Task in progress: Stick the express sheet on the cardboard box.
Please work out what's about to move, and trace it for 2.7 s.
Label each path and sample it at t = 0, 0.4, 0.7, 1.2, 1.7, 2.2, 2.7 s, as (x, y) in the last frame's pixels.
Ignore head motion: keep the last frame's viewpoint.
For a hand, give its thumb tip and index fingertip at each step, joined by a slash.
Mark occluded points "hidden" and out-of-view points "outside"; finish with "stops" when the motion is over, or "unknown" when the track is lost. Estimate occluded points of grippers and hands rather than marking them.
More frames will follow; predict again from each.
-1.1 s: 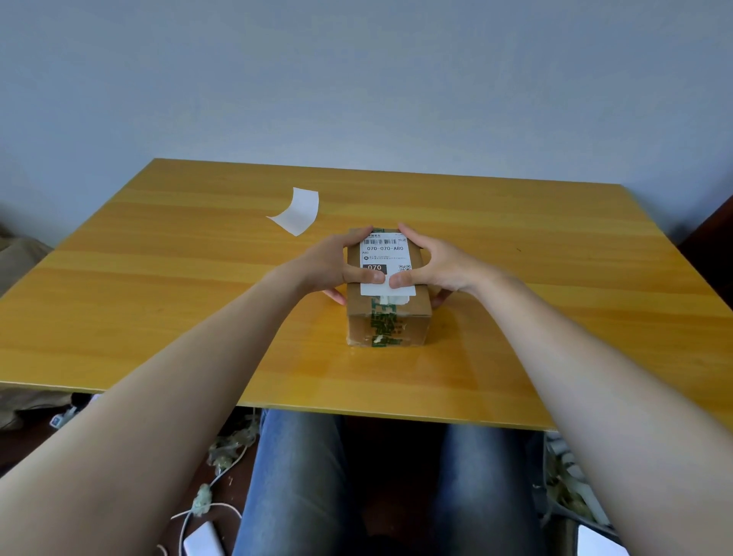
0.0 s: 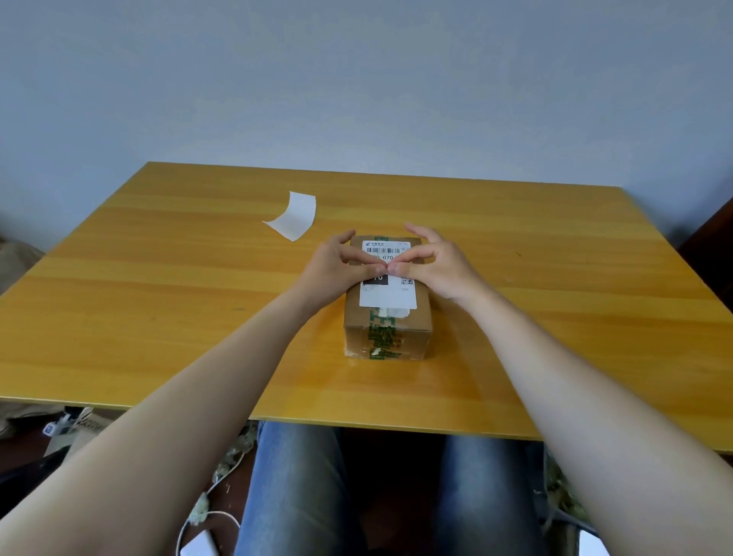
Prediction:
small cardboard box with shipping label: (387, 300) (387, 300) (387, 300) (387, 300) (387, 299) (398, 286) (417, 261)
left hand: (384, 269)/(386, 261) (392, 277)/(386, 252) (391, 294)/(389, 250) (376, 308)/(377, 238) (372, 314)/(369, 234) (387, 293)/(376, 222) (409, 264)/(396, 202)
right hand: (385, 270)/(387, 262) (384, 276)/(381, 256) (387, 295)/(384, 243) (402, 314)/(396, 242) (411, 316)/(408, 239) (423, 300)/(421, 230) (435, 267)/(434, 208)

